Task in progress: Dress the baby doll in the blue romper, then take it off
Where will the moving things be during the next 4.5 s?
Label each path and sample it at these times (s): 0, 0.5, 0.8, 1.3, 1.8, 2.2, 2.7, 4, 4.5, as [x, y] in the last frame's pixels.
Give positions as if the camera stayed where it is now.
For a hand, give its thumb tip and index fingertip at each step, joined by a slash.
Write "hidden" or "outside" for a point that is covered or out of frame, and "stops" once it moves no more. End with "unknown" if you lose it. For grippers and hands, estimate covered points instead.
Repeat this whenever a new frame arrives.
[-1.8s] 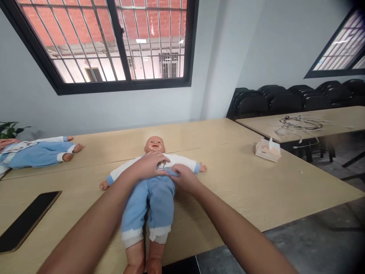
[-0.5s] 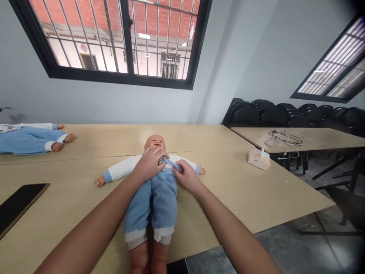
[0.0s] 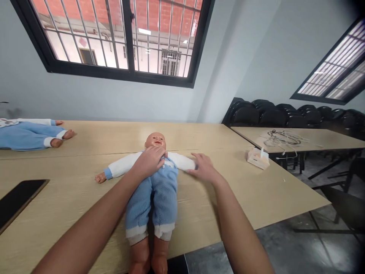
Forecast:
left hand: [162, 158]/[165, 158] [165, 159]/[166, 156] [158, 162]/[162, 161] [160, 156]/[162, 154] [158, 154]/[157, 153] [159, 153]/[159, 152] [157, 156]/[159, 153] [168, 162]/[166, 156] [165, 157]/[167, 152]
right hand: [185, 171]/[189, 158] [194, 156]/[203, 142] [191, 152]/[195, 142] [182, 151]/[188, 138] [173, 158]/[169, 144] [171, 163]/[164, 153] [168, 159]/[166, 158] [171, 154]/[168, 156] [175, 152]/[173, 155]

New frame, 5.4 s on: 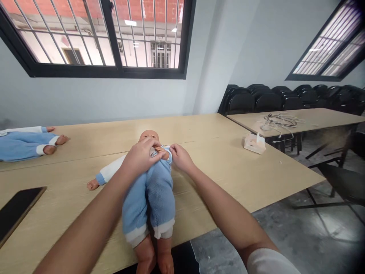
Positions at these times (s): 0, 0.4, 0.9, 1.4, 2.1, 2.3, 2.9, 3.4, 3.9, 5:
baby doll in white bodysuit: [151, 173] [150, 172] [150, 176] [149, 174] [152, 176] [151, 176] [147, 178] [145, 181] stops
blue romper: [149, 189] [151, 188] [149, 194] [147, 190] [150, 192] [149, 191] [150, 180] [151, 181] [151, 181] [149, 186]
left hand: [162, 151]/[160, 148] [170, 160]/[167, 150] [165, 170]/[171, 165] [159, 152]/[160, 143] unknown
right hand: [170, 148]/[169, 151] [171, 148]/[169, 150] [171, 147]/[169, 148] [166, 155]/[164, 154] [169, 153]/[166, 158] [170, 158]/[166, 154] [139, 264]/[127, 239] [130, 272]/[118, 265] outside [165, 255]/[163, 249]

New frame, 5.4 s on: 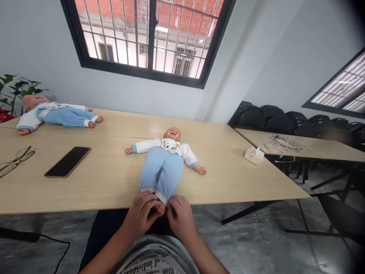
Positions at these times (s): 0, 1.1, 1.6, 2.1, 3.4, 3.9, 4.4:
baby doll in white bodysuit: [166, 158] hidden hidden [167, 155] [190, 134] [204, 131] [216, 129]
blue romper: [163, 166] [162, 163] [162, 163] [162, 163] [187, 137] [201, 132] [213, 129]

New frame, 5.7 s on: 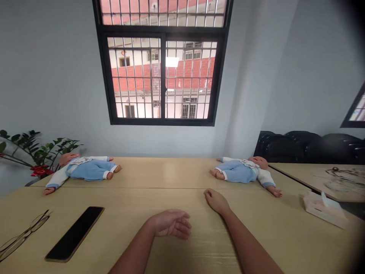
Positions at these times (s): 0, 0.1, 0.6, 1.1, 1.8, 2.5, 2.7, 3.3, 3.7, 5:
baby doll in white bodysuit: [242, 170] [242, 170] [242, 170] [242, 170] [242, 171] [239, 170] [236, 171] [213, 186] [198, 208] [198, 218]
blue romper: [238, 170] [238, 170] [238, 170] [238, 170] [238, 173] [235, 172] [231, 173] [209, 191] [195, 218] [203, 243]
left hand: [185, 212]/[188, 217] [185, 212]/[188, 217] [185, 213]/[188, 217] [185, 212]/[188, 217] [184, 211]/[187, 216] [185, 210]/[188, 216] [186, 211]/[188, 216] [172, 198]/[172, 193] [169, 198]/[171, 196] [183, 203]/[181, 199]
right hand: [207, 193]/[205, 196] [207, 193]/[205, 196] [206, 193]/[205, 195] [207, 193]/[205, 196] [214, 176]/[227, 170] [217, 178]/[218, 176] [214, 183]/[214, 179] [209, 228]/[204, 215] outside [185, 195]/[181, 196]

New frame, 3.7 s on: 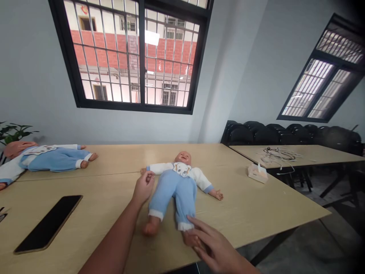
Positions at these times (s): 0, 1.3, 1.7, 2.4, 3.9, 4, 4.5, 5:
baby doll in white bodysuit: [178, 181] [179, 188] [177, 189] [175, 184] [167, 190] [167, 190] [165, 193] [164, 193]
blue romper: [175, 189] [182, 205] [181, 205] hidden [160, 208] [158, 208] [165, 212] [170, 212]
left hand: [153, 176]/[155, 175] [165, 179]/[164, 177] [164, 182]/[162, 182] [154, 202]/[156, 187] [171, 170]/[177, 171] [174, 172]/[179, 173] [176, 180]/[175, 177] [176, 176]/[173, 173]
right hand: [198, 245]/[188, 231] [167, 173]/[163, 175] [165, 177]/[159, 177] unknown

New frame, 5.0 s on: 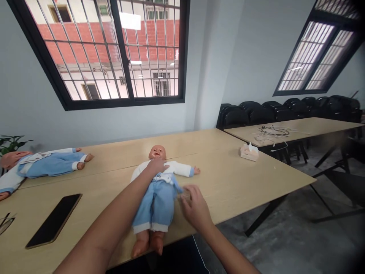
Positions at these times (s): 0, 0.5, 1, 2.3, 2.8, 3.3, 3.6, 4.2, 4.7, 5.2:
baby doll in white bodysuit: [157, 183] [155, 180] [152, 180] [152, 171] [143, 170] stops
blue romper: [156, 198] [157, 192] [152, 213] hidden [227, 230] [177, 179] [162, 177] [165, 206] [164, 208] [162, 210]
left hand: [169, 166]/[167, 163] [165, 163]/[163, 161] [162, 160]/[160, 160] [157, 156]/[157, 156] [199, 272]/[212, 231] [145, 152]/[150, 153] [138, 188]/[142, 188] [161, 184]/[158, 161] [157, 186]/[156, 182] [152, 182]/[156, 181]
right hand: [180, 199]/[180, 196] [152, 223]/[153, 220] [147, 270]/[152, 264] unknown

